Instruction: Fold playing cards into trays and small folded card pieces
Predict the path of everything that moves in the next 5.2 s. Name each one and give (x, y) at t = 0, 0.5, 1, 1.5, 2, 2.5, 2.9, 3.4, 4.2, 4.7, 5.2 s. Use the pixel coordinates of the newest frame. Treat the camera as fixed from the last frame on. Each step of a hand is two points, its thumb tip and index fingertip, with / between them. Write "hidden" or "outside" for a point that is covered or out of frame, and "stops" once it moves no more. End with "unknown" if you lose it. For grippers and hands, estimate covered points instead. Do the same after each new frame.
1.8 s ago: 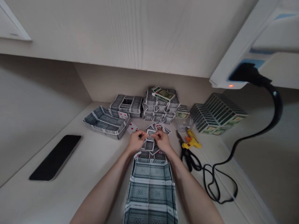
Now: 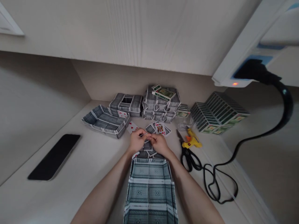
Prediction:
folded playing card piece: (147, 137) (147, 137) (149, 131) (150, 131) (150, 132) (151, 134) (150, 136) (149, 138) (151, 135) (149, 135) (150, 131)
left hand: (150, 134)/(147, 136) (147, 131)/(145, 136) (147, 131)/(148, 133) (146, 132)/(147, 126) (148, 131)/(148, 134) (148, 133)/(149, 135) (149, 134)/(149, 137) (147, 133)/(147, 137) (149, 134)/(147, 137) (145, 132)/(146, 128) (144, 129)/(146, 131)
right hand: (149, 138)/(148, 141) (146, 138)/(149, 144) (153, 131)/(154, 138) (154, 131)/(153, 127) (153, 131)/(154, 130) (153, 130)/(152, 131) (153, 131)/(155, 135) (150, 136)/(152, 140) (153, 131)/(155, 138) (151, 135)/(153, 141) (151, 132)/(152, 137)

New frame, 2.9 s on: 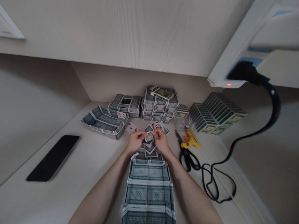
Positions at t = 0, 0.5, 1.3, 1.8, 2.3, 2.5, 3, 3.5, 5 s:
face playing card with gray patterned back: (157, 126) (157, 126) (157, 126) (157, 126) (157, 126) (157, 126) (157, 126) (157, 126) (145, 134)
left hand: (148, 135)/(148, 138) (146, 134)/(146, 138) (148, 135)/(146, 138) (143, 133)/(145, 129) (143, 130)/(145, 132) (146, 132)/(146, 134) (146, 132)/(146, 135) (146, 132)/(145, 138) (150, 138)/(146, 122)
right hand: (152, 132)/(154, 136) (149, 136)/(151, 141) (152, 132)/(154, 139) (150, 136)/(152, 142) (150, 133)/(151, 138) (150, 133)/(150, 138) (150, 133)/(150, 138) (152, 132)/(151, 137) (149, 137)/(148, 133)

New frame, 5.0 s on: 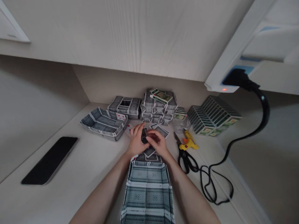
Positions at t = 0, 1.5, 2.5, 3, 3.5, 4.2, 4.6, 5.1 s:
left hand: (149, 140)/(145, 124) (147, 135)/(147, 135) (148, 136)/(146, 134) stops

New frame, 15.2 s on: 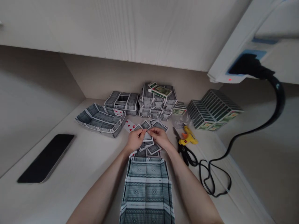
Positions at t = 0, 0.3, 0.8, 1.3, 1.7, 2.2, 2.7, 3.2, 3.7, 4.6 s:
playing card with gray patterned back: (160, 126) (160, 126) (160, 126) (160, 126) (160, 126) (158, 126) (160, 125) (146, 131) (145, 135) (144, 132)
black spade playing card: hidden hidden hidden hidden hidden hidden hidden (160, 128) (150, 127) (150, 125)
left hand: (146, 131)/(142, 139) (146, 132)/(142, 139) (145, 129)/(143, 136) (145, 129)/(142, 138) (144, 129)/(141, 138) (141, 127)/(141, 126) (139, 126)/(139, 126) (151, 139)/(147, 120) (151, 138)/(147, 120) (151, 136)/(146, 119)
right hand: (148, 132)/(148, 133) (148, 133)/(148, 134) (149, 131)/(150, 134) (149, 131)/(152, 133) (152, 128)/(153, 132) (155, 130)/(161, 123) (157, 127)/(164, 123) (149, 131)/(152, 125) (152, 129)/(150, 127) (153, 129)/(155, 120)

